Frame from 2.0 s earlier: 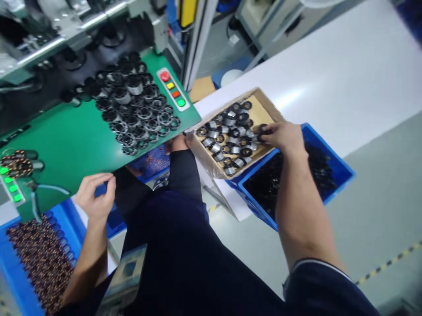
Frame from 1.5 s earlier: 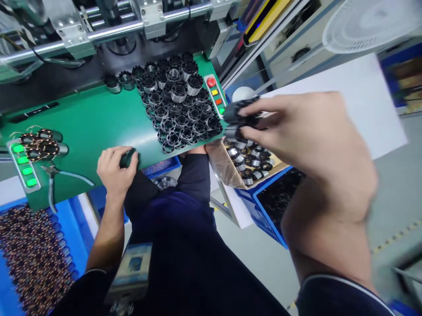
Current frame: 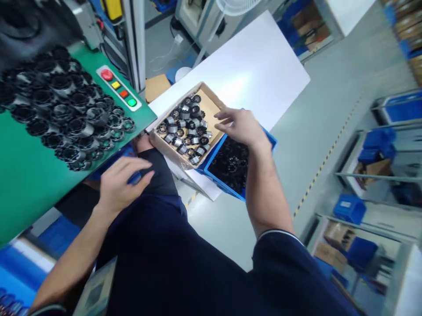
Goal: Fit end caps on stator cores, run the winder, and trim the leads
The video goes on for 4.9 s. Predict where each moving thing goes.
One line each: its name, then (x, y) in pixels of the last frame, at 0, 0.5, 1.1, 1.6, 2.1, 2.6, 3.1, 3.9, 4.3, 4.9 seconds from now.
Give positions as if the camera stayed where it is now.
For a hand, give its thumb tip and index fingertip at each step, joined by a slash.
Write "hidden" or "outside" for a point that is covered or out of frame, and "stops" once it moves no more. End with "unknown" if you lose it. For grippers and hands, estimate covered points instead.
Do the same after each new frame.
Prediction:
bunch of black-capped stator cores: hidden hidden hidden (212, 116) (207, 116) (206, 114) (161, 125) (50, 152) (31, 129) (17, 126)
left hand: (147, 170)/(148, 168) (191, 127)/(197, 123) (201, 117)/(205, 117) (208, 106)/(206, 101) (200, 121)/(208, 107) (167, 192)/(168, 193) (109, 212)/(105, 204) (63, 156)/(2, 151) (54, 138)/outside (46, 132)/outside
right hand: (213, 127)/(212, 121) (193, 115)/(189, 113) (215, 123)/(215, 115) (210, 128)/(212, 122) (209, 127)/(211, 115) (204, 120)/(203, 117) unknown

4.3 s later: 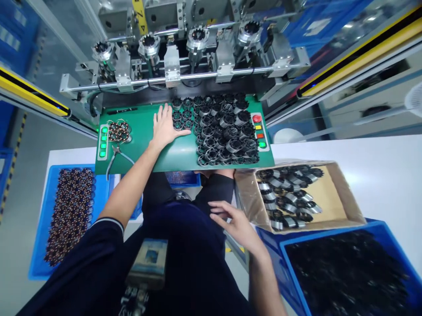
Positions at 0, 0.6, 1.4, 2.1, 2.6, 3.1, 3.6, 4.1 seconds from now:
bunch of black-capped stator cores: hidden hidden hidden (318, 212) (314, 206) (312, 205) (331, 221) (177, 157)
left hand: (194, 131)/(171, 106) (194, 126)/(173, 103) (311, 210)/(307, 209) (310, 198)/(305, 197) (303, 201)/(307, 201) (270, 226)/(268, 223) (203, 209)/(201, 208) (177, 177)/(162, 143)
right hand: (209, 214)/(206, 205) (205, 217)/(198, 207) (314, 201)/(316, 199) (300, 216)/(303, 206) (304, 207)/(312, 202) (311, 214)/(305, 206) (322, 214)/(318, 218) (174, 157)/(174, 153)

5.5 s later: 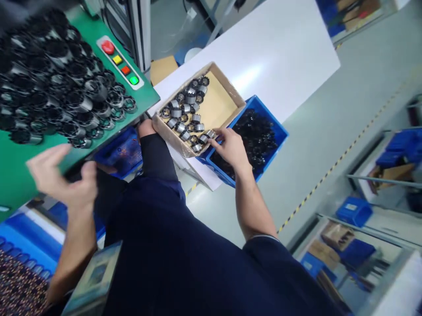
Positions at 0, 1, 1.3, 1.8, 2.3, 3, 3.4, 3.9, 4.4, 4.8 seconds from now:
bunch of black-capped stator cores: hidden (218, 126) (211, 125) (212, 125) (207, 124) (206, 131) (95, 176) (75, 151) (73, 148) hidden
left hand: (92, 165)/(66, 144) (208, 130)/(206, 130) (207, 124)/(205, 116) (211, 123)/(206, 124) (188, 141)/(187, 140) (114, 183)/(116, 180) (74, 234)/outside (85, 151)/(44, 137) (94, 154)/(37, 136) (157, 162)/(155, 152)
right hand: (206, 141)/(208, 134) (219, 125)/(216, 121) (212, 115)/(211, 114) (213, 118)/(213, 112) (210, 121)/(211, 120) (193, 129)/(205, 130) (97, 183)/(85, 183) (69, 153)/(65, 147) (143, 194)/(136, 183) (200, 145)/(198, 139)

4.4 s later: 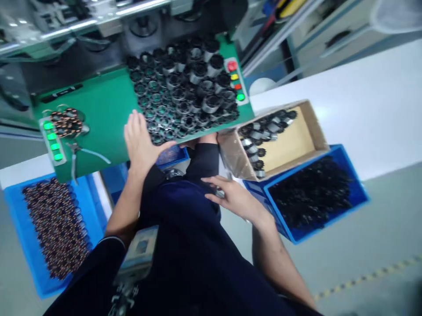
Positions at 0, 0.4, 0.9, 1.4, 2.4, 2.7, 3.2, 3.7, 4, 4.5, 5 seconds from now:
bunch of black-capped stator cores: hidden hidden (262, 160) (266, 162) (261, 160) (270, 166) (158, 125) (151, 84) (151, 84) (142, 83) hidden
left hand: (174, 143)/(140, 113) (242, 173)/(240, 163) (257, 158)/(248, 154) (256, 162)/(256, 165) (183, 168)/(183, 171) (143, 152)/(147, 155) (145, 137)/(146, 139) (147, 136)/(147, 138) (147, 136)/(147, 138) (147, 136)/(147, 138) (197, 169)/(198, 170)
right hand: (205, 195)/(199, 182) (267, 171)/(265, 163) (263, 162)/(270, 153) (258, 173)/(260, 172) (260, 164)/(253, 163) (270, 168)/(263, 167) (167, 128)/(155, 122) (150, 86)/(145, 82) (155, 85)/(148, 81) (152, 99)/(140, 83) (258, 173)/(254, 172)

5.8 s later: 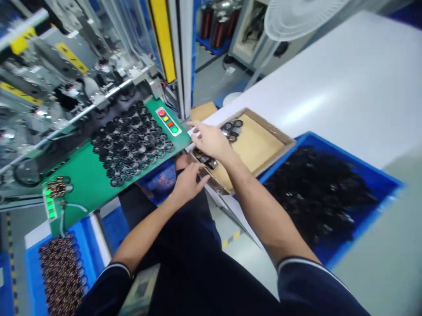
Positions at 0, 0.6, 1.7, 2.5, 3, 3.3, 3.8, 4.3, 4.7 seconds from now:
bunch of black-capped stator cores: hidden (226, 168) (225, 163) (191, 184) (124, 162) (126, 159) (116, 160) hidden hidden
left hand: (207, 177)/(207, 169) (213, 159)/(212, 156) (218, 180)/(219, 168) (93, 192)/(102, 184) (136, 187)/(112, 171) (136, 188)/(115, 172) (129, 186)/(113, 172) (113, 187)/(104, 171) (113, 184)/(105, 174)
right hand: (198, 137)/(191, 128) (222, 171)/(219, 165) (232, 166)/(222, 165) (194, 189)/(189, 184) (122, 163)/(119, 160) (119, 161)/(123, 156) (116, 163)/(112, 157) (210, 154)/(215, 159) (206, 165)/(206, 156)

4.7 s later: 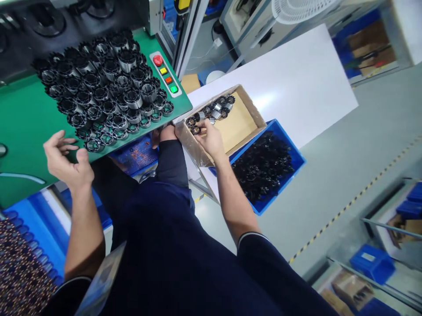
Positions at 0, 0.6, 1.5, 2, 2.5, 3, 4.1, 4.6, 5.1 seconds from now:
bunch of black-capped stator cores: (196, 128) (173, 153) (103, 133) (93, 133) hidden hidden hidden hidden hidden
bunch of black-capped stator cores: hidden hidden hidden hidden (216, 118) (216, 131) (215, 126) (211, 131) (101, 97)
left hand: (84, 149)/(66, 134) (120, 177)/(100, 152) (107, 138)/(91, 132) (111, 150)/(78, 137) (206, 123)/(212, 120) (206, 123)/(208, 118) (209, 137)/(215, 129) (120, 164)/(122, 167) (70, 146)/(67, 142)
right hand: (194, 136)/(194, 127) (184, 159)/(170, 153) (117, 136)/(111, 123) (145, 142)/(148, 136) (207, 123)/(215, 113) (213, 137)/(217, 130) (213, 135)/(209, 128) (208, 130)/(210, 131) (100, 101)/(100, 95)

